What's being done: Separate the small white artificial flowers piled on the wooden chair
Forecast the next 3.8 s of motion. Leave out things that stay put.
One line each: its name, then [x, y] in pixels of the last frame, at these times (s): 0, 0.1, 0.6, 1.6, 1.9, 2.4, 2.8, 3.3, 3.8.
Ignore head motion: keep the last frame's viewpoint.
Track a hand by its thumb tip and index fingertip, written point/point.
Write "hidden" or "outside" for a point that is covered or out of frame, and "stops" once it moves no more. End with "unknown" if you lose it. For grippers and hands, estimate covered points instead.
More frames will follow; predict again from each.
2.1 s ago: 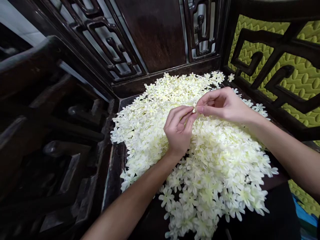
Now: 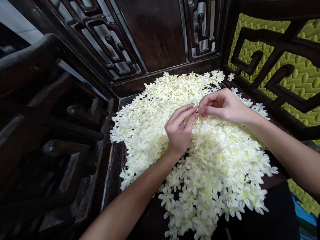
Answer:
right hand: [201, 113]/[198, 115] [200, 113]/[198, 115] [197, 115]/[197, 115] stops

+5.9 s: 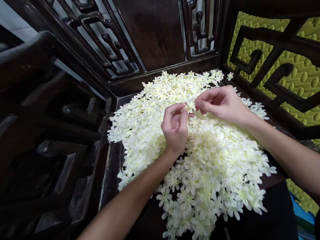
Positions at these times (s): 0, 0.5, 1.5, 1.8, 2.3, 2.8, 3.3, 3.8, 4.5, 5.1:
right hand: [195, 107]/[194, 108] [193, 112]/[190, 111] [194, 113]/[191, 111] [194, 112]/[191, 112] [195, 118]/[192, 115] [194, 117]/[193, 114] [197, 108]/[197, 108] [195, 110]/[195, 108] [194, 113]/[192, 112] [194, 115]/[191, 111]

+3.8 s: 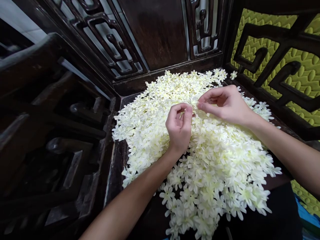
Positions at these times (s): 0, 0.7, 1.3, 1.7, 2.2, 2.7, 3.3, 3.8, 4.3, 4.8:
right hand: [199, 109]/[198, 107] [198, 113]/[195, 111] stops

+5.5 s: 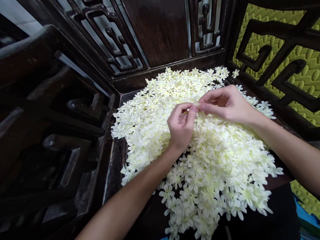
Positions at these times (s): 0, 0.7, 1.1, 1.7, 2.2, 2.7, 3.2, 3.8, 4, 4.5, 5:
left hand: [196, 108]/[195, 108] [197, 108]/[196, 107] [196, 108]/[196, 108] [196, 109]/[195, 108] [195, 108]/[195, 108] [189, 106]/[190, 109] [191, 107]/[193, 110] [192, 109]/[194, 108] [192, 109]/[195, 108] [197, 109]/[196, 105] [197, 109]/[197, 108]

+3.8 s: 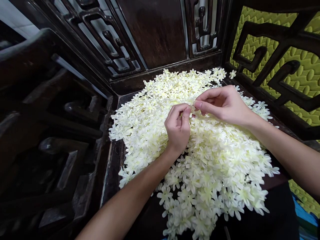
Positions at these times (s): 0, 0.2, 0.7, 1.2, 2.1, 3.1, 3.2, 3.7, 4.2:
left hand: [189, 110]/[191, 109] [189, 110]/[192, 109] [194, 110]/[193, 107] [194, 110]/[193, 110] [191, 111]/[188, 109] [192, 111]/[194, 104] [192, 112]/[193, 102] [193, 111]/[188, 105] [191, 111]/[189, 106]
right hand: [194, 109]/[194, 110] [194, 110]/[196, 111] [198, 110]/[197, 113] [197, 112]/[196, 114] [200, 100]/[200, 96] [193, 107]/[192, 107] [193, 108]/[191, 108] [195, 108]/[194, 111] [194, 111]/[195, 114]

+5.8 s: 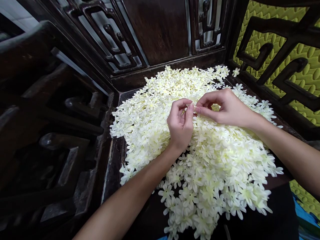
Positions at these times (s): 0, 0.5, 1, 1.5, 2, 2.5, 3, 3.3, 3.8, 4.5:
small white artificial flower: [194, 108] [194, 108] [194, 108] [195, 109] [195, 109] [196, 107] [196, 109] [201, 107] [196, 109] [196, 113]
left hand: [194, 107]/[192, 103] [194, 107]/[192, 103] [193, 107]/[191, 103] [193, 107]/[190, 103] [194, 107]/[190, 104] [194, 107]/[193, 107] [196, 109]/[194, 107] [199, 111]/[197, 108] [197, 112]/[197, 111] [194, 111]/[197, 114]
right hand: [195, 114]/[199, 116] [196, 114]/[200, 117] [196, 114]/[198, 116] [198, 113]/[195, 114] [200, 114]/[198, 115] [199, 112]/[196, 113] [200, 114]/[197, 113] [200, 115]/[200, 117] [199, 118]/[196, 117] [200, 119]/[196, 118]

